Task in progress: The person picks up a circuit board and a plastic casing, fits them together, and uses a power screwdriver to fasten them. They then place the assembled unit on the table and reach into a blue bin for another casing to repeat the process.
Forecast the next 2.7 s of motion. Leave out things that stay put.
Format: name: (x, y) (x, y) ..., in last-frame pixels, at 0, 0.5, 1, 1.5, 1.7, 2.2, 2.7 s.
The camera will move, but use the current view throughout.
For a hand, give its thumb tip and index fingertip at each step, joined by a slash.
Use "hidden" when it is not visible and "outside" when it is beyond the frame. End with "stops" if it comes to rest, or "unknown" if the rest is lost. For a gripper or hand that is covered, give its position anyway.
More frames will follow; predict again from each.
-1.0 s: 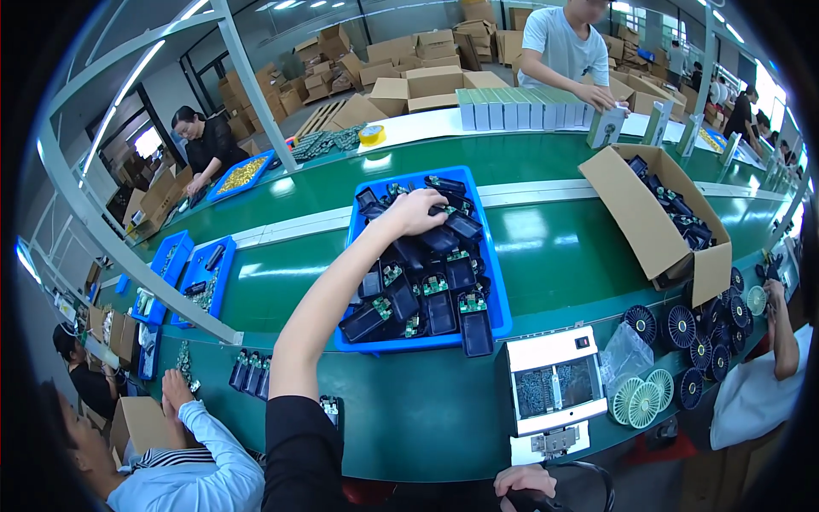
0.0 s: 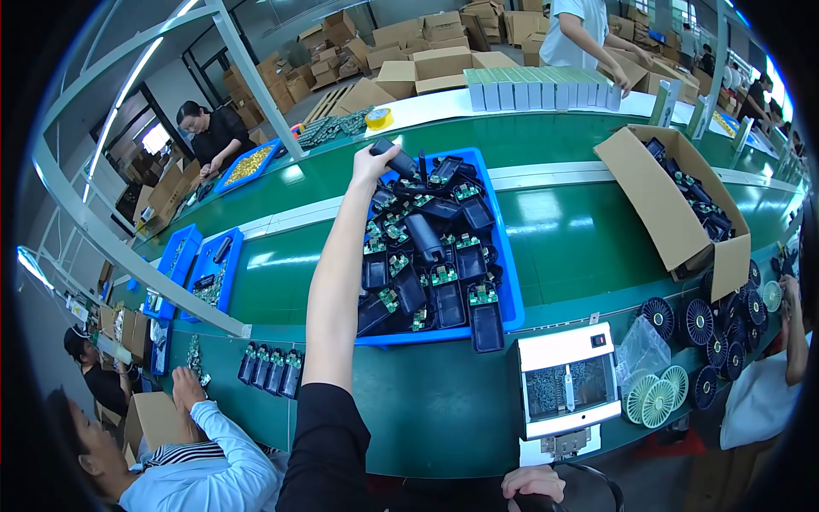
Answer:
black power screwdriver: (537, 504) (538, 505) (548, 507) (550, 508) (550, 506) (554, 500) (577, 486)
black casing with green circuit board: (485, 320) (485, 320) (488, 311) (382, 206) (381, 195) hidden hidden
left hand: (403, 144)/(390, 145) (448, 237)/(471, 217) (472, 346)/(492, 338) (374, 222)/(384, 212) (374, 229)/(378, 207) (347, 234)/(338, 220) (346, 407)/(339, 388)
right hand: (515, 502)/(519, 495) (506, 500)/(521, 496) (507, 500)/(526, 487) outside/(524, 484) outside/(524, 481) outside/(530, 471) outside/(549, 461)

